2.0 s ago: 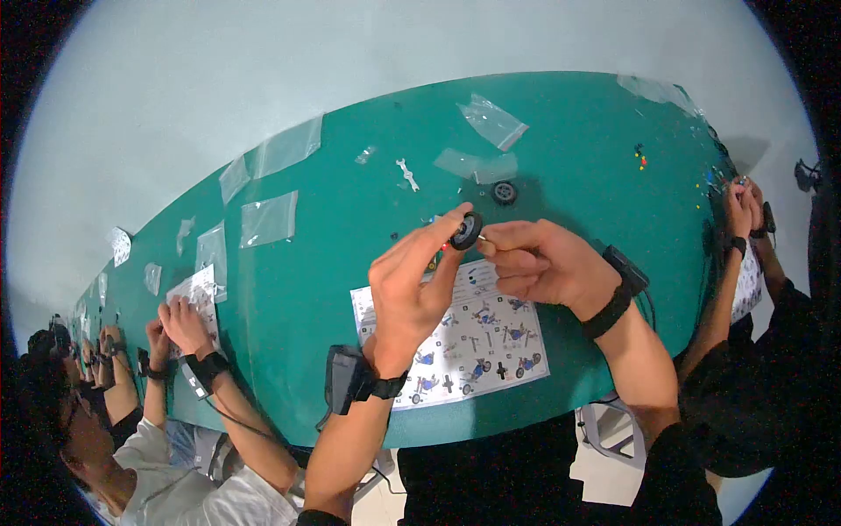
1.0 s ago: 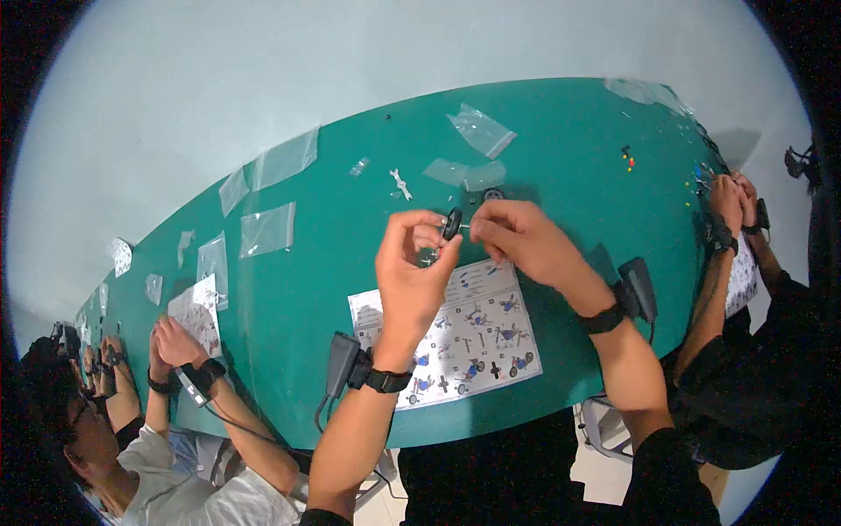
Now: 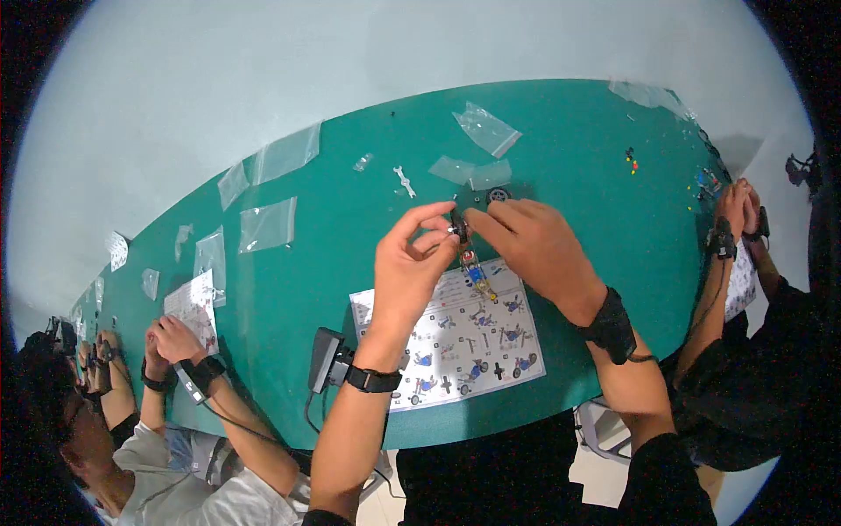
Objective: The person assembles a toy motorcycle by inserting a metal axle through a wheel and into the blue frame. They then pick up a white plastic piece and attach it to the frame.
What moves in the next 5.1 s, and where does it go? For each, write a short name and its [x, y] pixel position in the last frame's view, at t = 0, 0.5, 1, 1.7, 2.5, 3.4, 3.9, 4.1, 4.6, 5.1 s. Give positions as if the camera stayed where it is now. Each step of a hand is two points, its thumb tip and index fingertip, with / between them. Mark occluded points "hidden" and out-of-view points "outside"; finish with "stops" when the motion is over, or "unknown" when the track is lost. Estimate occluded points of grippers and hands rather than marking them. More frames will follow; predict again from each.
toy motorcycle assembly: [470, 260] [452, 262] [450, 267] [457, 273] [454, 244] [463, 241] [465, 239] [467, 236] [462, 240] [460, 242]
metal hex key: [466, 223] [462, 222] [465, 228] [476, 236] [527, 214] stops
left hand: [456, 239]/[450, 208] [436, 237]/[438, 208] [440, 238]/[442, 212] [448, 248]/[458, 215] [428, 219]/[431, 199] [419, 218]/[428, 190] [439, 231]/[440, 202] [444, 239]/[451, 216] [439, 226]/[429, 195] [428, 229]/[436, 205]
right hand: [496, 238]/[474, 214] [497, 237]/[478, 212] [486, 241]/[485, 235] [486, 222]/[509, 258] [448, 265]/[452, 231] [456, 262]/[462, 241] [457, 262]/[458, 235] [463, 259]/[459, 229] [456, 259]/[461, 241] [459, 264]/[462, 248]

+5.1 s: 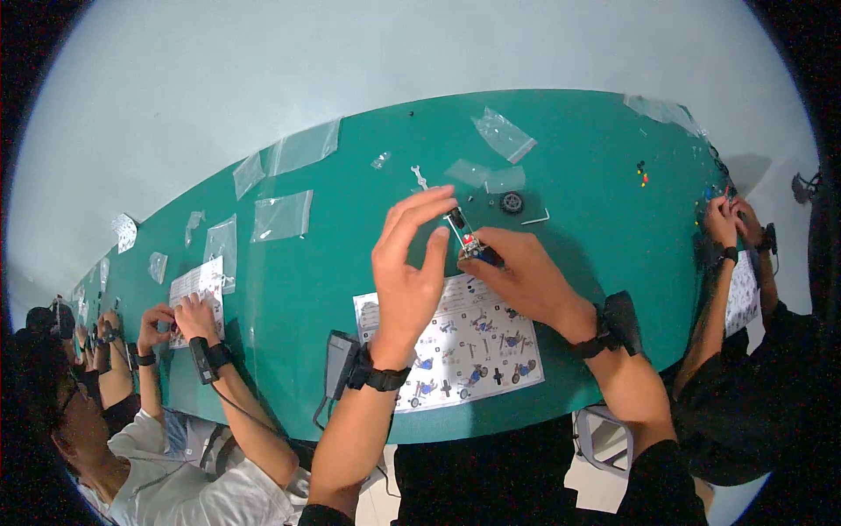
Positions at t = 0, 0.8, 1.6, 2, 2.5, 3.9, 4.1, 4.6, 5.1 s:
toy motorcycle assembly: [470, 243] [491, 236] [485, 222] [470, 221] [467, 222] [478, 219] [495, 214] [488, 214] [480, 214]
left hand: [441, 229]/[450, 206] [474, 250]/[475, 218] [456, 226]/[468, 211] [436, 221]/[433, 189] [428, 218]/[427, 192] [454, 234]/[446, 200] [462, 229]/[472, 214] [457, 226]/[470, 228] [449, 215]/[469, 224]
right hand: [468, 265]/[472, 250] [496, 243]/[490, 216] [506, 215]/[497, 213] [500, 227]/[490, 214] [496, 236]/[488, 193] [504, 226]/[503, 187] [519, 202]/[515, 176] [509, 206]/[509, 187] [501, 212]/[508, 193]

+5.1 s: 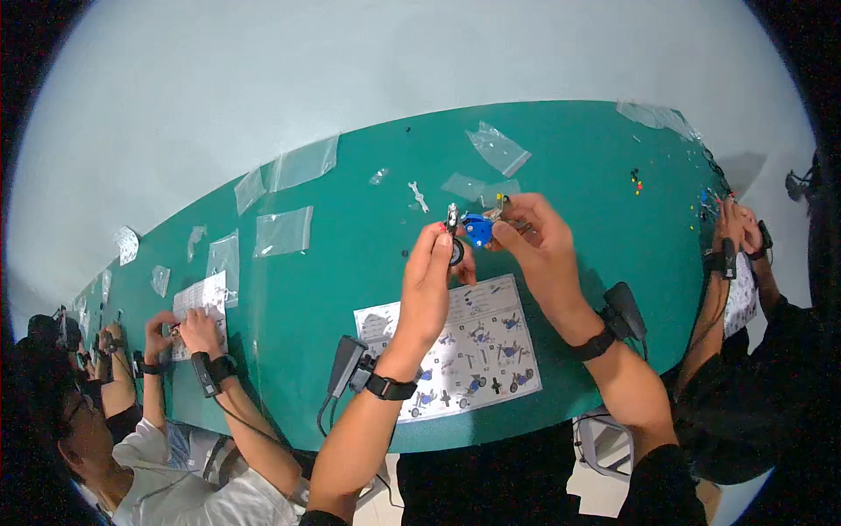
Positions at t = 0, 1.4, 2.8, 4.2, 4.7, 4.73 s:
toy motorcycle assembly: [474, 229] [469, 211] [408, 219] stops
left hand: [445, 231]/[464, 238] [446, 240]/[439, 216] [411, 220]/[415, 218] [413, 221]/[419, 224] [412, 220]/[415, 216] [413, 220]/[416, 214]
right hand: [495, 226]/[501, 207] [498, 219]/[488, 209] [450, 208]/[446, 214] [455, 243]/[447, 224] [450, 229]/[444, 217] [450, 228]/[445, 217]

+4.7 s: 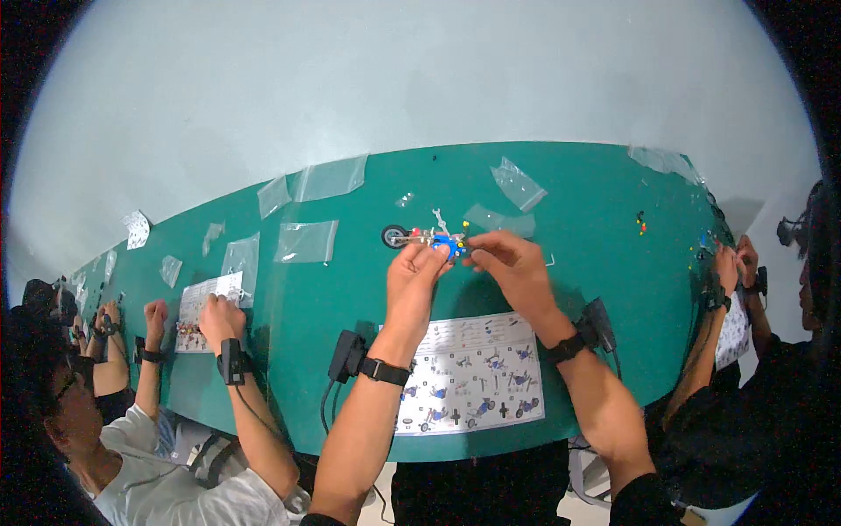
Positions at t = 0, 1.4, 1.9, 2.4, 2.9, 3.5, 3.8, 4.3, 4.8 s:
toy motorcycle assembly: [439, 242] [472, 240] [480, 242] [487, 240] [473, 256] [471, 266] stops
left hand: [441, 245]/[443, 241] [435, 251]/[420, 220] [433, 245]/[432, 241] [451, 254]/[449, 251] [460, 260]/[456, 243] [455, 275]/[454, 260] [453, 271]/[451, 256] [456, 279]/[452, 252] [458, 280]/[453, 260]
right hand: [475, 256]/[471, 246] [485, 252]/[487, 247] [488, 248]/[490, 247] [495, 242]/[497, 243] [485, 263]/[484, 253] [482, 276]/[482, 262] [487, 276]/[487, 256] [500, 280]/[501, 254] [502, 276]/[502, 258]

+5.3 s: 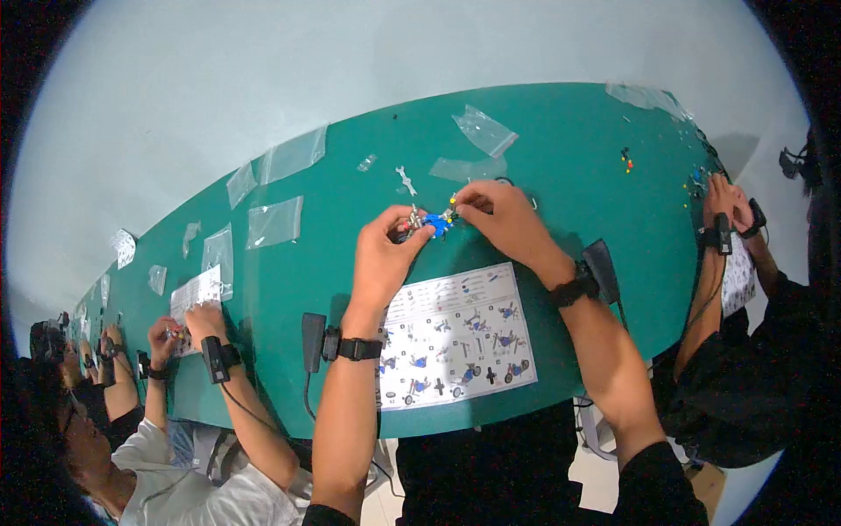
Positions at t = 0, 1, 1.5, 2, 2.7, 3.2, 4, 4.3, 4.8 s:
toy motorcycle assembly: [434, 224] [419, 207] [416, 223] stops
left hand: [430, 227]/[423, 216] [419, 211]/[417, 205] [412, 231]/[406, 219] [405, 251]/[402, 221] [390, 244]/[387, 226] [412, 249]/[405, 218] [413, 237]/[407, 222] stops
right hand: [460, 207]/[464, 202] [435, 217]/[437, 213] [454, 222]/[454, 201] [450, 234]/[447, 216] [451, 234]/[453, 219] [456, 234]/[453, 218] [455, 233]/[452, 219] [455, 231]/[449, 220] [455, 226]/[454, 221]

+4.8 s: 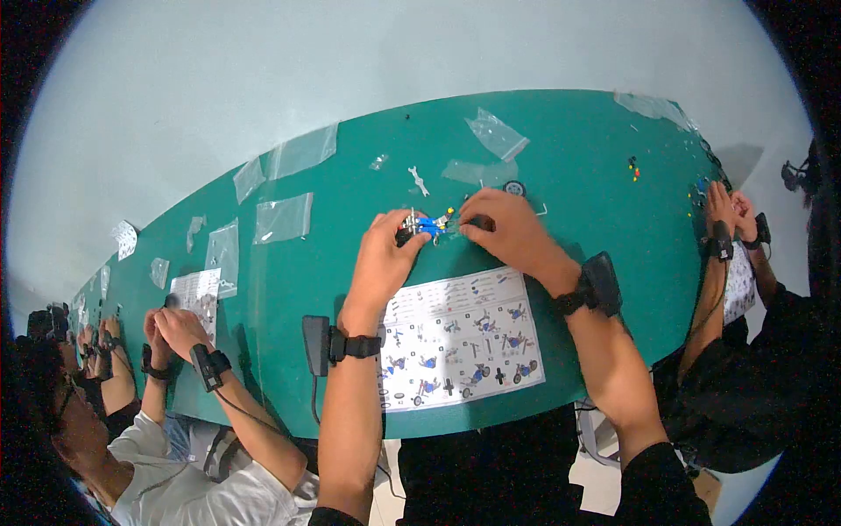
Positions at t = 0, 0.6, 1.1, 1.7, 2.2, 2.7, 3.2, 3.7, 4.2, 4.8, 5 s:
toy motorcycle assembly: [428, 225] [428, 225] [429, 226] [429, 228] [430, 228] [431, 227] [435, 230] [427, 227] [431, 221] [448, 250] [449, 247]
left hand: [426, 237]/[420, 221] [425, 237]/[420, 222] [427, 238]/[422, 223] [430, 237]/[423, 222] [431, 237]/[423, 223] [431, 239]/[424, 220] [430, 239]/[429, 222] [433, 233]/[431, 218] [436, 232]/[433, 209] [430, 218]/[438, 208] [444, 213]/[450, 212]
right hand: [469, 227]/[466, 222] [468, 228]/[469, 224] [459, 223]/[455, 209] [454, 228]/[457, 217] [454, 228]/[459, 219] [456, 227]/[458, 215] [462, 232]/[454, 217] [471, 219]/[468, 200] [455, 221]/[453, 205] [449, 229]/[450, 228] [453, 225]/[455, 224]

